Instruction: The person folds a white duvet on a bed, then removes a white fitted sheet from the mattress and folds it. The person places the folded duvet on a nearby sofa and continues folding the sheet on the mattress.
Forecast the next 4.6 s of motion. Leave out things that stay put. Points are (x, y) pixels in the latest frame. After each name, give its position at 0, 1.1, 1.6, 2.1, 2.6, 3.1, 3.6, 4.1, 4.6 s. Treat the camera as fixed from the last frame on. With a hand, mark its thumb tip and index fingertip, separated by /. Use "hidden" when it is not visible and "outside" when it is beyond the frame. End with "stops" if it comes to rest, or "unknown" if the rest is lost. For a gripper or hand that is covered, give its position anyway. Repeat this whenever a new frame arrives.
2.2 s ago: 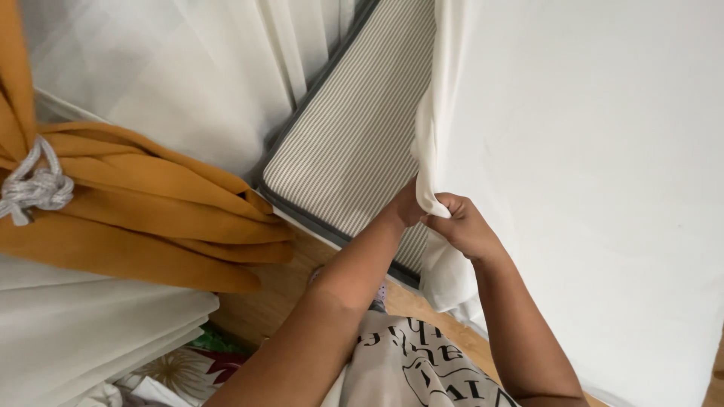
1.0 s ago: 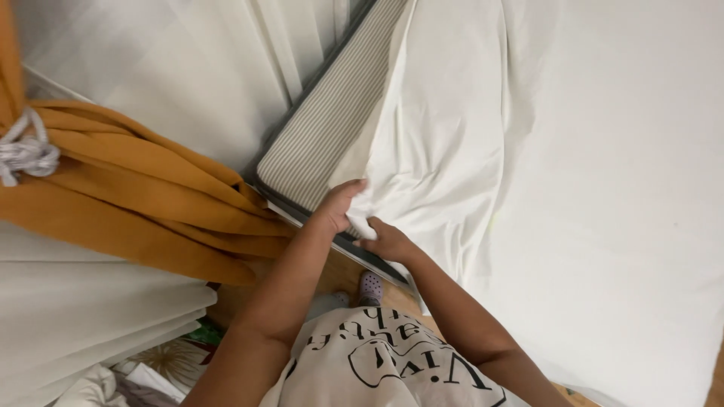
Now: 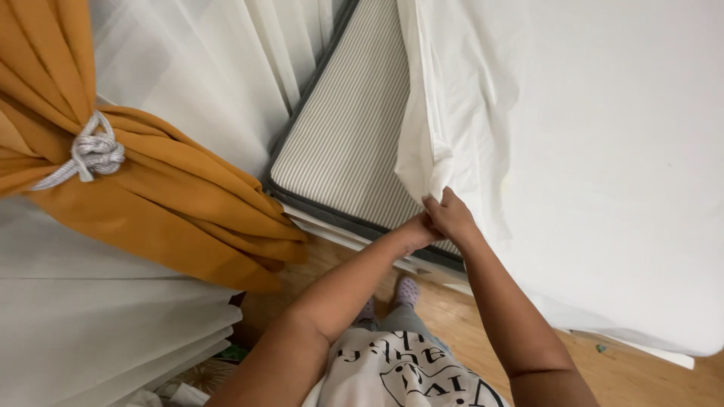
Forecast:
white fitted sheet: (566, 164) (614, 178) (657, 182) (621, 180) (609, 179) (616, 180) (612, 168) (644, 142) (651, 144)
left hand: (452, 235)/(454, 221) (477, 191)/(489, 191) (548, 279)/(552, 263) (498, 244)/(494, 244) (501, 256)/(497, 260) (524, 264)/(517, 263) (532, 250)/(529, 250) (616, 223)/(614, 227) (617, 211)/(611, 214)
right hand: (427, 197)/(440, 198) (470, 252)/(467, 253) (559, 234)/(550, 235) (526, 249)/(521, 227) (499, 286)/(509, 277) (533, 279)/(562, 282) (563, 279)/(559, 276) (617, 258)/(606, 251) (595, 257)/(626, 249)

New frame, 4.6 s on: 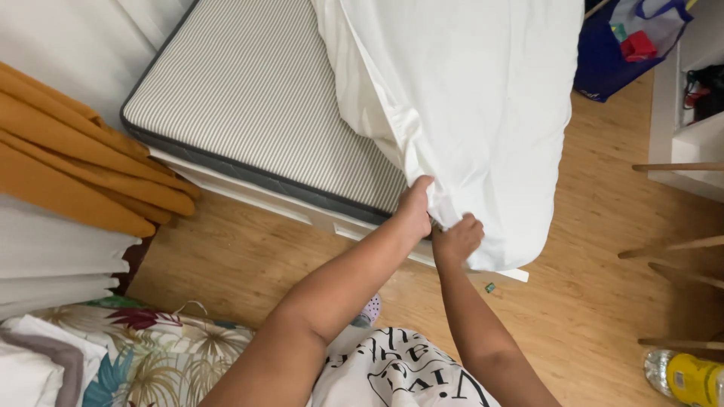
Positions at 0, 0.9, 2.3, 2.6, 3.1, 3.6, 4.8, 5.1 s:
white fitted sheet: (464, 102) (465, 93) (432, 103) (416, 110) (415, 106) (466, 114) (474, 118) (491, 118)
left hand: (433, 177)/(440, 180) (438, 168)/(447, 173) (450, 189)/(455, 188) (438, 180)/(443, 181) (451, 182)/(450, 176) (499, 184)/(490, 172) (473, 205)/(466, 195) (487, 203)/(485, 198)
right hand: (440, 226)/(464, 215) (485, 238)/(489, 245) (532, 223)/(530, 223) (522, 226)/(523, 239) (478, 239)/(481, 245) (467, 232)/(475, 219) (471, 271)/(481, 282) (500, 269)/(507, 283)

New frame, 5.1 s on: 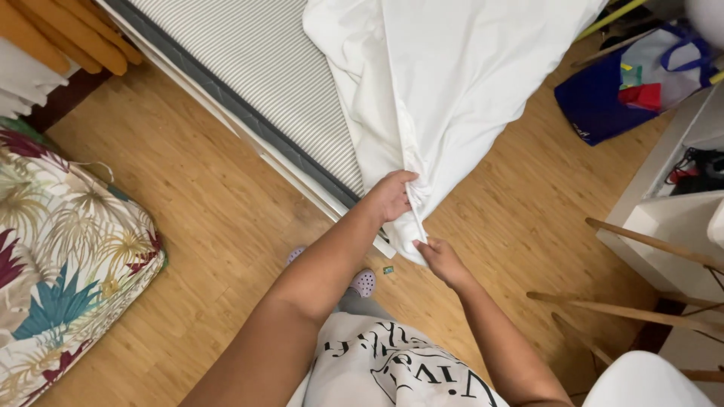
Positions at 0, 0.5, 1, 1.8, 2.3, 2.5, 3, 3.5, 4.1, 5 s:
white fitted sheet: (436, 90) (454, 82) (447, 70) (523, 5) outside outside outside outside outside outside
left hand: (414, 173)/(419, 172) (412, 167)/(417, 160) (380, 164)/(387, 157) (441, 50)/(459, 43) (523, 124)/(527, 105) (526, 76)/(527, 49) outside outside outside outside
right hand: (415, 242)/(418, 257) (386, 236)/(390, 223) (405, 221)/(400, 226) (558, 113)/(559, 125) (541, 75)/(556, 76) (534, 67)/(542, 64) (539, 17)/outside outside outside outside

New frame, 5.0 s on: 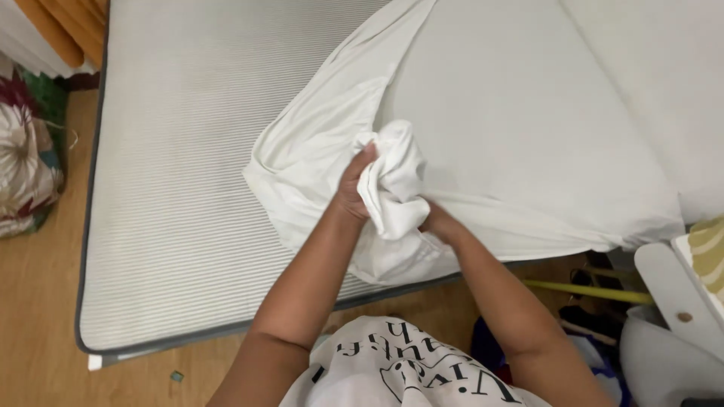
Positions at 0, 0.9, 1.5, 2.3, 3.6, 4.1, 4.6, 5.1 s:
white fitted sheet: (464, 147) (485, 140) (493, 149) (441, 152) (457, 128) (443, 110) (424, 97) (423, 113)
left hand: (372, 146)/(398, 145) (379, 187)/(375, 178) (298, 139)/(314, 136) (393, 168)/(398, 174) (521, 132)/(528, 125) (404, 102)/(408, 107) (186, 102)/(190, 96) (365, 169)/(353, 112)
right hand: (427, 186)/(423, 179) (355, 183)/(348, 168) (393, 205)/(401, 165) (556, 175)/(553, 167) (614, 210)/(626, 214) (598, 118)/(600, 115) (508, 155)/(511, 147) (464, 115)/(466, 108)

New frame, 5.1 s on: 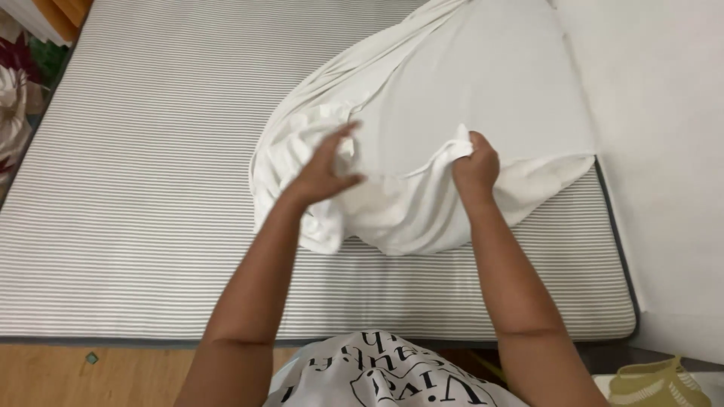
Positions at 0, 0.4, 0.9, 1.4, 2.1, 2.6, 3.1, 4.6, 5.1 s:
white fitted sheet: (424, 136) (424, 132) (421, 134) (420, 134) (417, 143) (409, 138) (407, 138) (400, 156) (365, 179)
left hand: (360, 182)/(354, 127) (401, 205)/(405, 194) (382, 214)/(394, 196) (426, 222)/(441, 208) (467, 201)/(467, 167) (437, 208)/(455, 196) (417, 203)/(434, 191) (476, 216)/(496, 216) (402, 175)/(416, 163)
right hand: (462, 141)/(466, 135) (400, 195)/(402, 190) (445, 195)/(450, 183) (507, 174)/(510, 167) (472, 193)/(473, 185) (492, 176)/(493, 162) (517, 145)/(519, 138) (541, 125)/(530, 128) (448, 132)/(449, 123)

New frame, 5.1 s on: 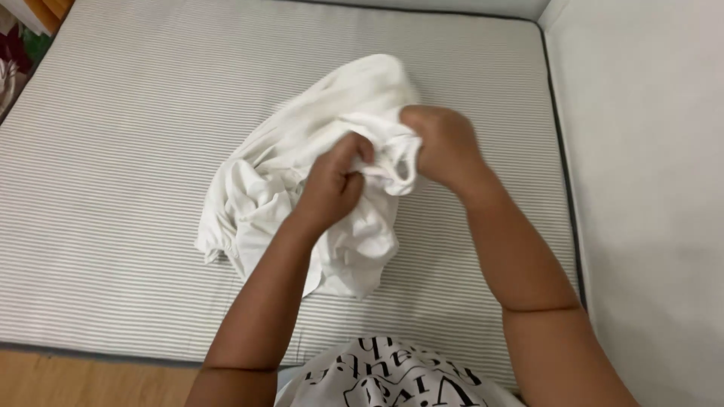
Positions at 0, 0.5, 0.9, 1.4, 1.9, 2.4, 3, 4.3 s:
white fitted sheet: (317, 181) (293, 219) (298, 226) (288, 227) (352, 162) (339, 187) (328, 200) (333, 215)
left hand: (351, 179)/(361, 167) (277, 206)/(277, 186) (189, 193)/(165, 181) (123, 198)/(68, 180) (251, 191)/(246, 167) (337, 247)/(347, 222) (330, 257)/(345, 243) (343, 216)/(344, 181)
right hand: (403, 139)/(404, 130) (361, 224)/(368, 218) (399, 235)/(413, 212) (361, 197)/(361, 200) (431, 117)/(440, 76) (338, 252)/(328, 233) (354, 199)/(345, 200) (373, 199)/(363, 201)

